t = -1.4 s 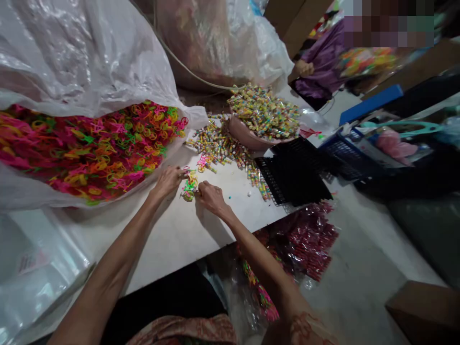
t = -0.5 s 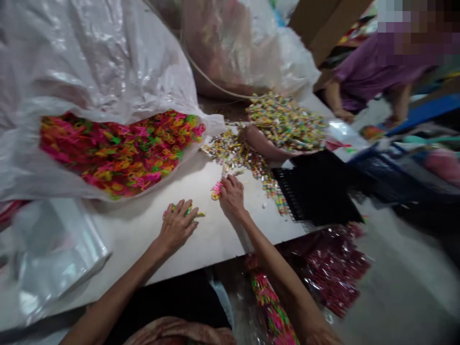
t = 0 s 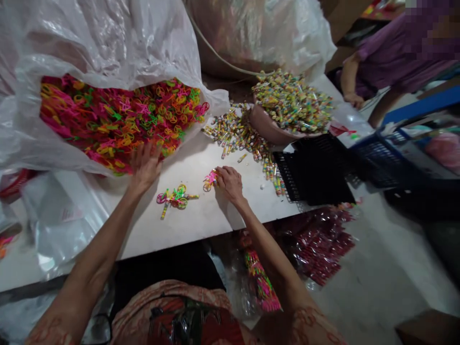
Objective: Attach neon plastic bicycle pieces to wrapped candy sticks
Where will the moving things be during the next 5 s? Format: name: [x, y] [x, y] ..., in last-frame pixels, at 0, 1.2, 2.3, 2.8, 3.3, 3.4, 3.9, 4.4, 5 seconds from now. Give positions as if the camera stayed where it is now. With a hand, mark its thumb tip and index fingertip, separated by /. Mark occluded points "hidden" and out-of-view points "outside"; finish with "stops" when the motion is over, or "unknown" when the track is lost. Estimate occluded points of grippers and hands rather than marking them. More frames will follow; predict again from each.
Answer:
pink bicycle with pink and yellow wheels: hidden [183, 188] [196, 207] [198, 210] [200, 211] [199, 207] [201, 189] stops
green bicycle with pink and yellow wheels: hidden hidden [179, 182] [179, 182] [179, 182] [179, 182] [180, 171] [193, 188] [199, 198]
wrapped candy stick: hidden [205, 177] [205, 207] [207, 212] [208, 214] [206, 211] [211, 194] stops
wrapped candy stick: hidden hidden hidden hidden hidden hidden [232, 151] [207, 178] [204, 192]
left hand: [166, 162]/[168, 154] [186, 189]/[182, 175] [199, 210]/[192, 205] [203, 215]/[196, 210] [205, 215]/[195, 212] [202, 207]/[195, 204] [179, 175]/[180, 176] [195, 186]/[191, 181] [200, 197]/[197, 191]
right hand: [218, 176]/[215, 169] [198, 184]/[202, 183] [207, 211]/[206, 209] [212, 217]/[209, 209] [208, 215]/[208, 212] [208, 210]/[208, 207] [231, 156]/[227, 155] [207, 178]/[211, 175] [208, 198]/[207, 191]

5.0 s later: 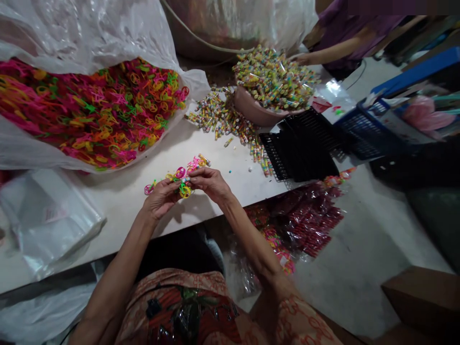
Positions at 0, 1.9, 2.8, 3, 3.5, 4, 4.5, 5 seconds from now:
green bicycle with pink and yellow wheels: [183, 182] [161, 161] stops
pink bicycle with yellow wheels: hidden hidden [153, 178] [160, 186] [148, 201] [154, 199] [159, 199] [164, 201]
pink bicycle with magenta wheels: hidden hidden hidden hidden [145, 209] [151, 210] [155, 214] [162, 216]
wrapped candy stick: [190, 178] [174, 162] stops
wrapped candy stick: hidden hidden [173, 167] [163, 175] [158, 192] [164, 193] [171, 190] [175, 193]
left hand: [184, 182]/[180, 176] [138, 157]/[140, 152] [155, 179]/[151, 175] [163, 187]/[160, 183] [151, 189]/[149, 186] [150, 190]/[146, 189] [162, 192]/[158, 191] [167, 197]/[163, 195]
right hand: [190, 180]/[190, 175] [231, 142]/[225, 140] [166, 167]/[169, 165] [158, 175]/[162, 173] [151, 193]/[159, 190] [156, 194]/[161, 191] [164, 192]/[167, 187] [176, 195]/[175, 192]

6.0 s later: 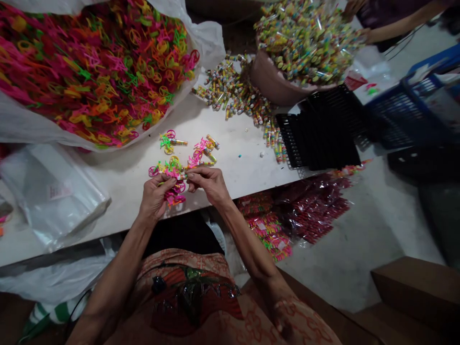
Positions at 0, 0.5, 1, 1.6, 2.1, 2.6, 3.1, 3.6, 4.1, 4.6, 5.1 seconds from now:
pink bicycle with yellow wheels: [178, 182] [181, 147] stops
pink bicycle with magenta wheels: [175, 197] [169, 180] [178, 179] [175, 185] [185, 188] [186, 186] [188, 193] [188, 193] [189, 190] [189, 193] [189, 195]
wrapped candy stick with teal tip: hidden hidden hidden [257, 158] [204, 180] [202, 181] [202, 187] [202, 186] [203, 182] [200, 186] [200, 189]
left hand: [180, 180]/[172, 180] [173, 166]/[171, 159] [178, 166]/[178, 163] [181, 183]/[177, 176] [193, 185]/[187, 180] [191, 185]/[187, 179] [195, 191]/[196, 182] [194, 191]/[197, 185] [194, 188]/[192, 184] [194, 187]/[191, 183] [195, 191]/[190, 186]
right hand: [186, 173]/[183, 173] [192, 148]/[190, 144] [279, 155]/[274, 152] [260, 162]/[253, 156] [202, 177]/[203, 175] [203, 178]/[206, 176] [205, 185]/[208, 184] [205, 183]/[208, 184] [203, 178]/[206, 179] [201, 185]/[201, 183] [202, 186]/[200, 185]

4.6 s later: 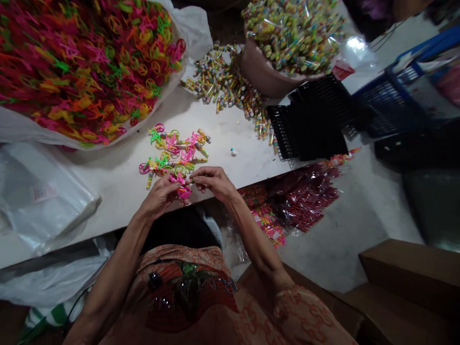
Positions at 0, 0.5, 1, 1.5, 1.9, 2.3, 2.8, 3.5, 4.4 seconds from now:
pink bicycle with magenta wheels: [181, 188] [180, 190] [179, 189] [181, 193] [181, 191] [183, 191] [181, 192] [186, 182] [191, 187]
wrapped candy stick with teal tip: [192, 180] [191, 184] [190, 184] [191, 189] [194, 180] [194, 186] [211, 185] hidden hidden
left hand: [185, 182]/[183, 178] [186, 185]/[182, 181] [187, 187]/[179, 180] [187, 190]/[183, 185] [185, 188]/[181, 184] [187, 189]/[181, 185] [186, 190]/[178, 184] [188, 183]/[182, 179] [195, 185]/[190, 179]
right hand: [192, 179]/[192, 178] [193, 181]/[192, 180] [189, 181]/[190, 178] [191, 183]/[192, 182] [194, 177]/[194, 176] [195, 183]/[193, 183] [213, 179]/[211, 181] [289, 139]/[284, 139] [274, 144]/[272, 142]

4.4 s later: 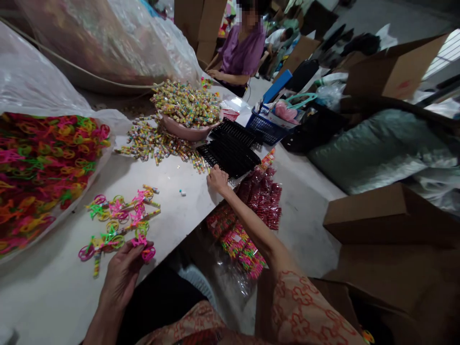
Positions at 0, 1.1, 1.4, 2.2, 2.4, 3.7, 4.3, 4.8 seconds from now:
pink bicycle with magenta wheels: [143, 248] [134, 247] [134, 248] [144, 242] [141, 241] [150, 239] stops
wrapped candy stick: hidden [146, 236] [144, 236] [157, 230] [206, 151] hidden hidden hidden
wrapped candy stick: hidden hidden hidden hidden hidden [196, 179] [169, 218] hidden
left hand: [147, 244]/[141, 240] [141, 238]/[135, 239] [139, 242]/[135, 239] [146, 239]/[140, 240] [143, 239]/[138, 238] [155, 234]/[151, 233] [155, 234]/[151, 234] [152, 237]/[148, 236]
right hand: [209, 175]/[208, 174] [147, 236]/[145, 235] [146, 236]/[146, 231] [159, 223]/[159, 221] [207, 152]/[203, 150] [195, 182]/[193, 182] [170, 221]/[166, 217] [194, 156]/[197, 152]

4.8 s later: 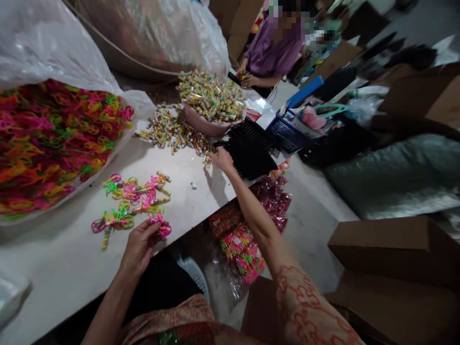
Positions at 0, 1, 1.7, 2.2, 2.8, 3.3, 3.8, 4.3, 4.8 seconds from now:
pink bicycle with magenta wheels: [160, 225] [144, 222] [145, 226] [142, 228] [162, 167] stops
pink bicycle with orange wheel: hidden hidden hidden hidden hidden [90, 229] [110, 235] [115, 236] [127, 198]
wrapped candy stick: hidden [163, 208] [159, 216] [154, 219] [155, 172] stops
wrapped candy stick: hidden [176, 202] [168, 205] [166, 206] [150, 196] [125, 207] [132, 227] [133, 228] hidden
wrapped candy stick: hidden [180, 200] [172, 203] [171, 205] [155, 194] [136, 201] [145, 211] [146, 214] [147, 193]
left hand: [162, 223]/[158, 221] [150, 217]/[145, 216] [150, 223]/[146, 219] [149, 222]/[146, 221] [52, 194]/[61, 186] [100, 225]/[105, 215] [122, 231]/[121, 219] [128, 229]/[126, 221] [43, 206]/[53, 197]
right hand: [211, 151]/[215, 148] [167, 209]/[169, 207] [158, 212]/[163, 213] [152, 210]/[161, 213] [146, 204]/[140, 194] [119, 209]/[126, 206] [127, 226]/[132, 219] [125, 228]/[131, 222] [141, 198]/[141, 188]

